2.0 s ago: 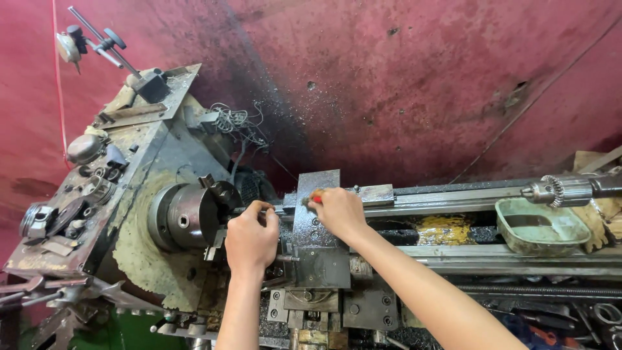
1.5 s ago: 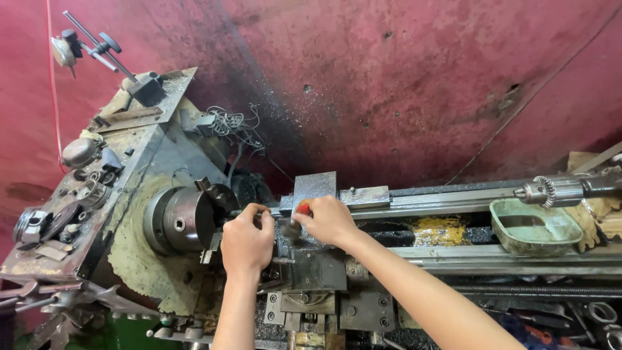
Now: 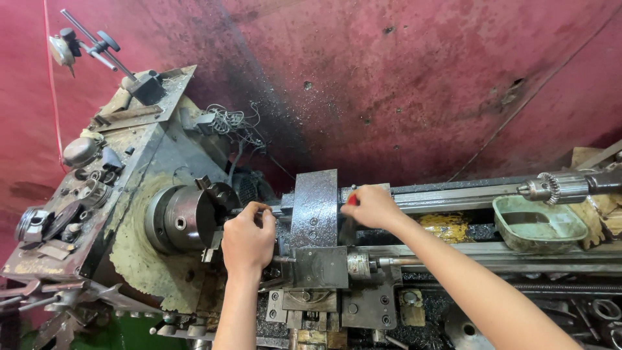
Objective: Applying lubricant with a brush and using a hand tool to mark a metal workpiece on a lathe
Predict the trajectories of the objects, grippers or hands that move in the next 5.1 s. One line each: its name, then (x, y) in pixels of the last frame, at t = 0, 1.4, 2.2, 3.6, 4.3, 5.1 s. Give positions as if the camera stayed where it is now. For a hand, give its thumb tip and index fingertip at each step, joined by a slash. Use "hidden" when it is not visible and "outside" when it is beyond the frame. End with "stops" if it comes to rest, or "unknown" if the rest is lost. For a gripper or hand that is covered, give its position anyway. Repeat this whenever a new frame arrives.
small brush with red-tipped handle: (350, 214) (422, 199) (408, 220) (417, 232) (396, 244) (501, 256)
right hand: (343, 209)/(350, 214) (418, 202)/(421, 203) (407, 227)/(409, 224) (422, 244)/(421, 232) (409, 239)/(403, 241) (501, 258)/(503, 257)

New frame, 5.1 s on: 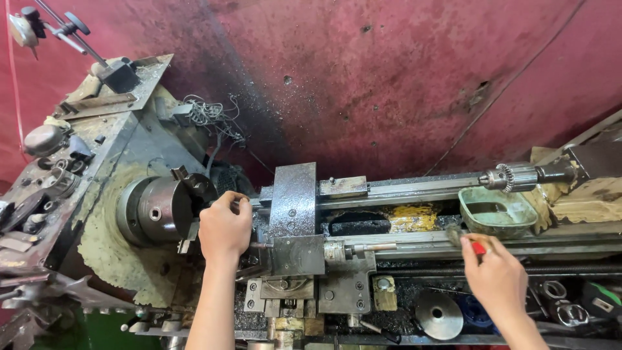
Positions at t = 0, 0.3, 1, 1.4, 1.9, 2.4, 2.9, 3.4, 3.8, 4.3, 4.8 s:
small brush with red-tipped handle: (466, 241) (425, 243) (396, 246) (448, 243) (431, 249) (407, 248) (443, 246) (394, 232) (410, 237) (465, 244) (407, 242)
right hand: (465, 243)/(467, 243) (423, 243)/(427, 246) (402, 251)/(397, 249) (451, 247)/(445, 241) (431, 253)/(429, 249) (412, 253)/(407, 250) (443, 245)/(443, 248) (399, 228)/(398, 236) (416, 233)/(417, 239) (467, 243)/(466, 243) (414, 245)/(409, 243)

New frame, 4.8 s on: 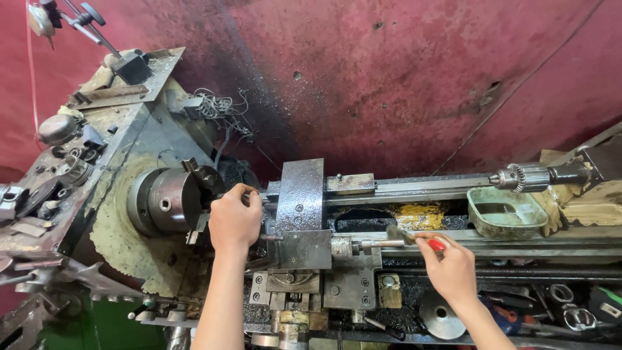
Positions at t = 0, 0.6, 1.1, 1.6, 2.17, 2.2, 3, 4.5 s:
small brush with red-tipped handle: (415, 239) (444, 242) (457, 241) (423, 236) (452, 238) (458, 239) (429, 243) (466, 247)
right hand: (421, 242)/(417, 241) (452, 242)/(446, 241) (459, 241)/(455, 241) (427, 237)/(424, 238) (459, 236)/(455, 238) (464, 237)/(460, 238) (435, 244)/(433, 243) (465, 250)/(467, 246)

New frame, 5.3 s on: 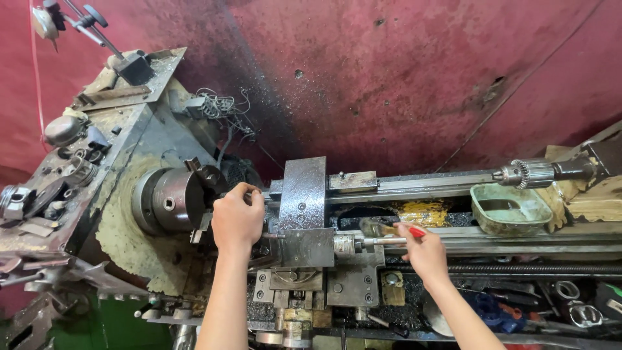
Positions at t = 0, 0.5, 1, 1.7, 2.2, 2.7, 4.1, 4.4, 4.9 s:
small brush with red-tipped handle: (392, 229) (465, 230) (444, 236) (414, 233) (425, 234) (461, 231) (521, 217) (521, 213) (512, 206)
right hand: (401, 228)/(397, 225) (473, 227)/(470, 228) (445, 233)/(445, 236) (417, 232)/(422, 241) (433, 234)/(428, 232) (467, 231)/(463, 232) (519, 223)/(523, 218) (523, 216)/(527, 214) (518, 208)/(527, 214)

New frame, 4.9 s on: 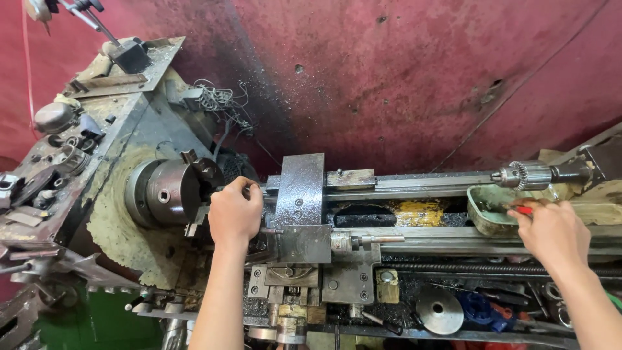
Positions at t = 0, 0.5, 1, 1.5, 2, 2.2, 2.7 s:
small brush with red-tipped handle: (507, 207) (442, 220) (418, 228) (400, 222) (467, 222) (479, 233) (401, 224)
right hand: (513, 209)/(521, 215) (450, 226)/(451, 219) (416, 225)/(424, 233) (404, 218)/(409, 225) (472, 222)/(473, 224) (480, 231)/(483, 234) (403, 222)/(403, 225)

